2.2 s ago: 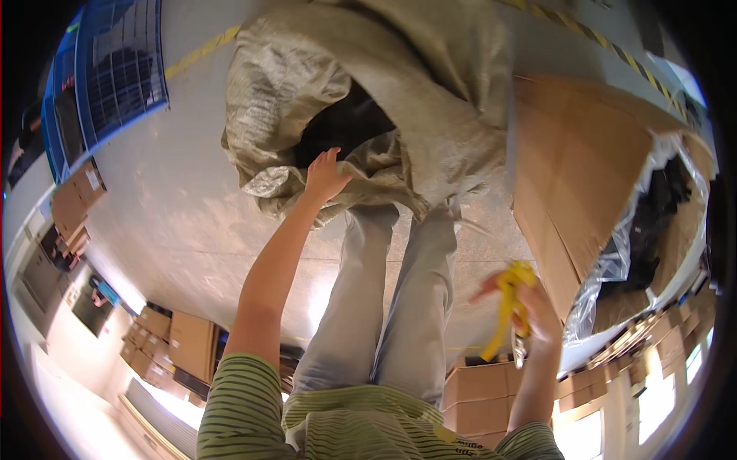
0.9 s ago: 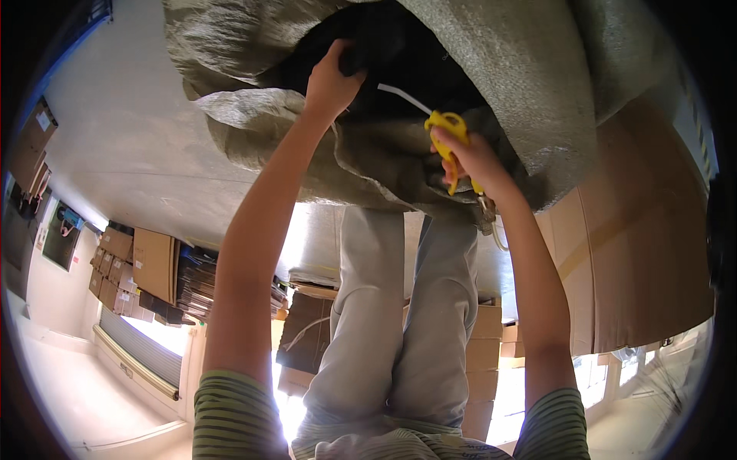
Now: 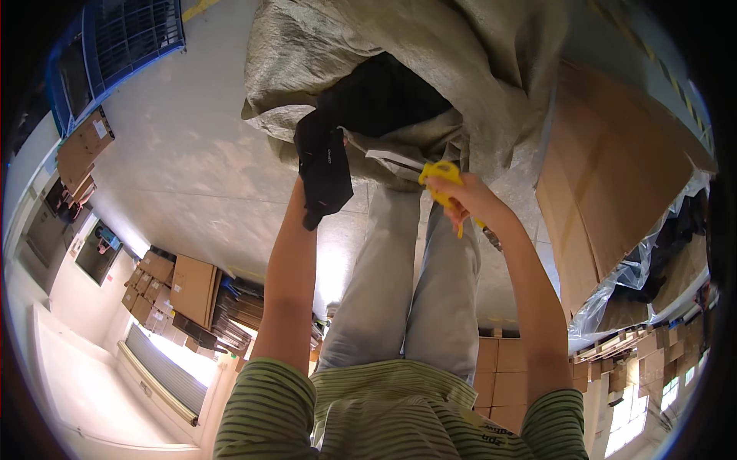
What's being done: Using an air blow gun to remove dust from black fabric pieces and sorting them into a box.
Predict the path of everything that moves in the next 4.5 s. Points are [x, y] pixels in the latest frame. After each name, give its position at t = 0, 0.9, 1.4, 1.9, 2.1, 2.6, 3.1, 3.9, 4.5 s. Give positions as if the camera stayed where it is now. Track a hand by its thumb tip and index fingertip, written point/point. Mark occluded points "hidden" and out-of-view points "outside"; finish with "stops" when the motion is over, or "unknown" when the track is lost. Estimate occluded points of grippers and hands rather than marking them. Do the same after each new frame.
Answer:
yellow air blow gun: [442, 178] [442, 234] [447, 179] [445, 160] [447, 148] [435, 170] [435, 206] [444, 188] [434, 212]
black fabric pieces: [324, 167] [707, 296] hidden hidden hidden hidden hidden hidden hidden
black fabric pieces: hidden hidden hidden [376, 83] [356, 87] [336, 130] [340, 183] [325, 171] [343, 206]
left hand: [340, 134]/[341, 129] [686, 310]/[704, 253] [360, 86]/[357, 93] [365, 72]/[375, 76] [367, 94]/[361, 92] [330, 154]/[333, 150] [323, 201]/[336, 195] [303, 190]/[314, 180] [304, 197]/[328, 196]
right hand: [427, 190]/[438, 209] [450, 248]/[447, 256] [444, 175]/[434, 192] [441, 158]/[435, 170] [440, 145]/[436, 160] [425, 170]/[440, 187] [427, 206]/[442, 221] [425, 204]/[436, 218] [425, 208]/[442, 222]

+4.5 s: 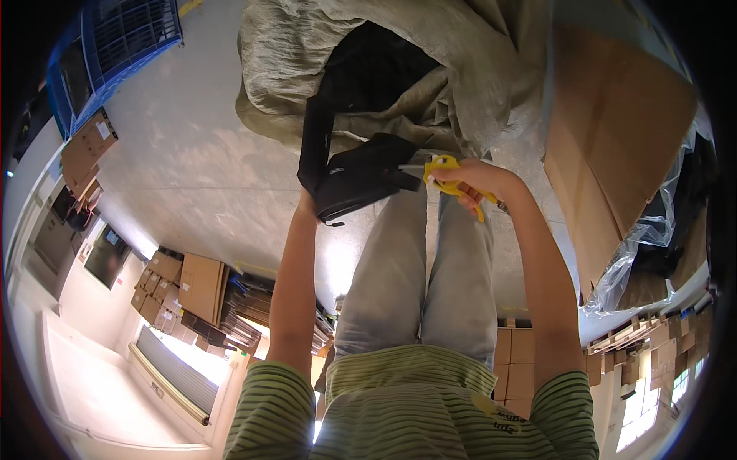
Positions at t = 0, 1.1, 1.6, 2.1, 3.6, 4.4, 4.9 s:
yellow air blow gun: [443, 171] [461, 180] [480, 154] [450, 134] [456, 129] [476, 148] [459, 124]
black fabric piece with logo: hidden hidden hidden [354, 82] [359, 121] hidden hidden
right hand: [434, 166]/[453, 183] [484, 212]/[474, 219] [478, 151]/[469, 164] [445, 131]/[444, 148] [440, 130]/[446, 150] [467, 144]/[463, 160] [451, 121]/[452, 137]

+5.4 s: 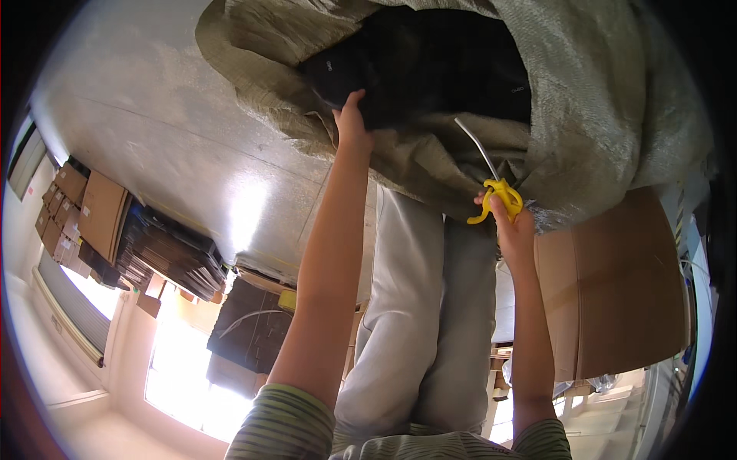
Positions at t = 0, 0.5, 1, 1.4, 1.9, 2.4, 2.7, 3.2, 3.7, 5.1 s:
yellow air blow gun: [501, 198] [503, 228] [470, 268] [501, 300] [495, 298] [485, 285] [509, 283] [498, 297] [497, 260] [517, 268]
black fabric pieces: [351, 75] [409, 157] [410, 116] [340, 118] [325, 208] [349, 238] [371, 182] [653, 415] hidden hidden
left hand: [354, 89]/[343, 84] [379, 165]/[380, 132] [377, 104]/[386, 97] [323, 124]/[354, 136] [322, 180]/[322, 173] [341, 192]/[344, 190] [387, 125]/[340, 109] [627, 427]/[643, 392] [386, 47]/[393, 59] [349, 87]/[336, 74]
right hand: [488, 194]/[479, 195] [484, 232]/[477, 245] [457, 275]/[454, 283] [493, 309]/[479, 317] [498, 301]/[482, 301] [475, 291]/[461, 299] [514, 289]/[484, 283] [505, 301]/[479, 294] [503, 256]/[478, 265] [516, 270]/[503, 271]

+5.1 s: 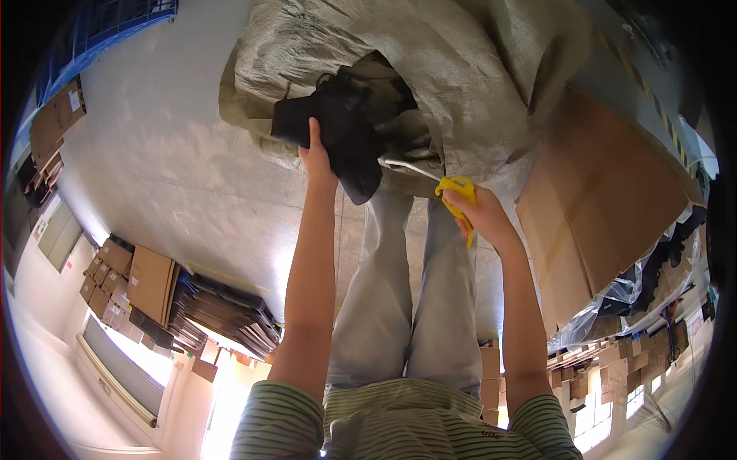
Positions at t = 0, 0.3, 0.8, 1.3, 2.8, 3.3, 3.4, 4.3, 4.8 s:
yellow air blow gun: [457, 191] [449, 194] [451, 189] [446, 212] [458, 205] [464, 204] [457, 240] [489, 210] [504, 198]
black fabric pieces: [336, 136] [331, 135] [358, 167] [314, 156] [359, 181] [338, 109] [496, 93] hidden hidden
left hand: [319, 119]/[317, 117] [323, 118]/[310, 117] [332, 121]/[354, 132] [305, 155]/[315, 145] [359, 170]/[347, 167] [376, 148]/[382, 140] [535, 93]/[530, 87] [385, 86]/[380, 92] [393, 47]/[399, 51]
right hand: [450, 189]/[453, 201] [439, 197]/[443, 209] [437, 196]/[443, 207] [439, 209]/[442, 226] [447, 211]/[451, 222] [474, 214]/[466, 228] [460, 227]/[448, 243] [489, 202]/[475, 218] [509, 192]/[493, 204]

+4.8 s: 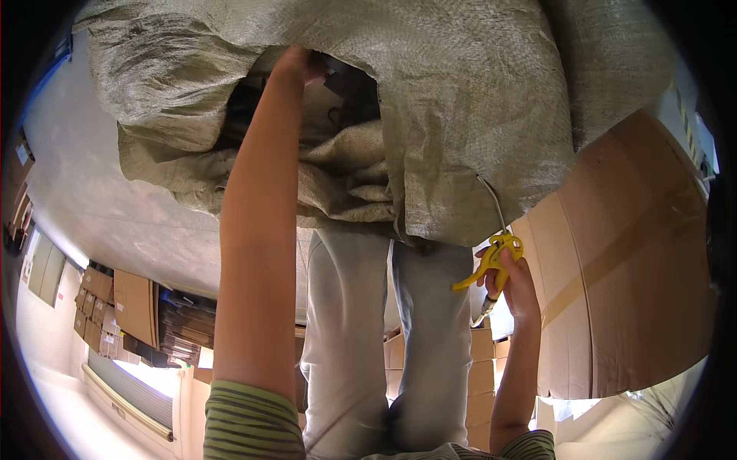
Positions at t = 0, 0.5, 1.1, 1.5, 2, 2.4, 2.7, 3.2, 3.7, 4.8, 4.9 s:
yellow air blow gun: [499, 253] [464, 302] [423, 309] [399, 348] [432, 334] [398, 340] [402, 359] [378, 373] [406, 345] [476, 338] [471, 338]
black fabric pieces: [340, 78] [320, 115] [243, 190] [240, 196] [221, 195] [220, 231] [207, 222] [185, 257] [245, 205] [685, 370] [685, 370]
left hand: [313, 18]/[328, 21] [307, 52]/[282, 36] [245, 247]/[170, 200] [208, 255]/[196, 213] [201, 245]/[212, 217] [210, 300]/[216, 258] [169, 269]/[187, 239] [176, 286]/[191, 285] [228, 296]/[230, 271] [641, 367]/[675, 341] [636, 375]/[670, 352]
right hand: [507, 247]/[482, 257] [459, 305]/[445, 305] [406, 315]/[409, 312] [386, 353]/[395, 343] [395, 359]/[412, 343] [386, 352]/[409, 332] [371, 385]/[394, 362] [371, 376]/[387, 363] [411, 347]/[425, 331] [491, 364]/[479, 358] [482, 354]/[471, 348]

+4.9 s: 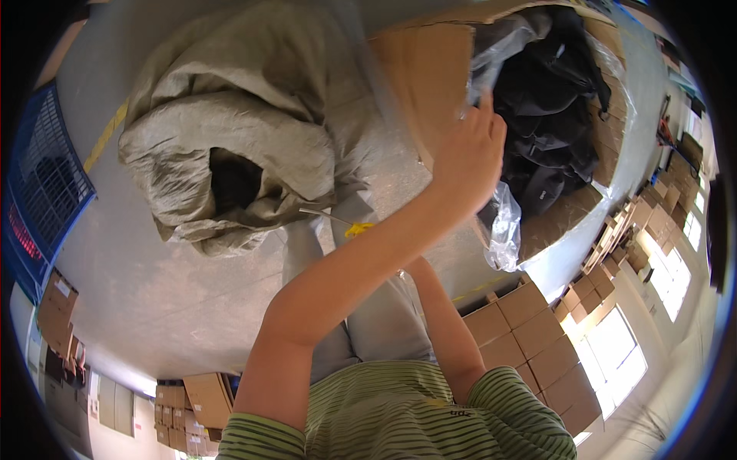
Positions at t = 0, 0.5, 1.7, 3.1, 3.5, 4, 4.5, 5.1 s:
yellow air blow gun: [358, 230] [357, 213] [372, 211] [287, 216] [285, 219] [278, 241] [288, 210] [298, 232]
black fabric pieces: hidden hidden hidden [208, 231] [211, 224] [214, 237] [228, 246] [213, 243]
left hand: [497, 161]/[489, 111] [242, 181]/[241, 182] [292, 168]/[301, 172] [216, 240]/[202, 234] [204, 235]/[210, 224] [197, 248]/[204, 228] [225, 237]/[217, 223] [196, 248]/[204, 230]
right hand: [373, 237]/[372, 241] [356, 208]/[358, 222] [373, 201]/[372, 216] [276, 223]/[291, 223] [273, 228]/[288, 232] [269, 243]/[288, 247] [274, 219]/[293, 225] [288, 237]/[302, 240]

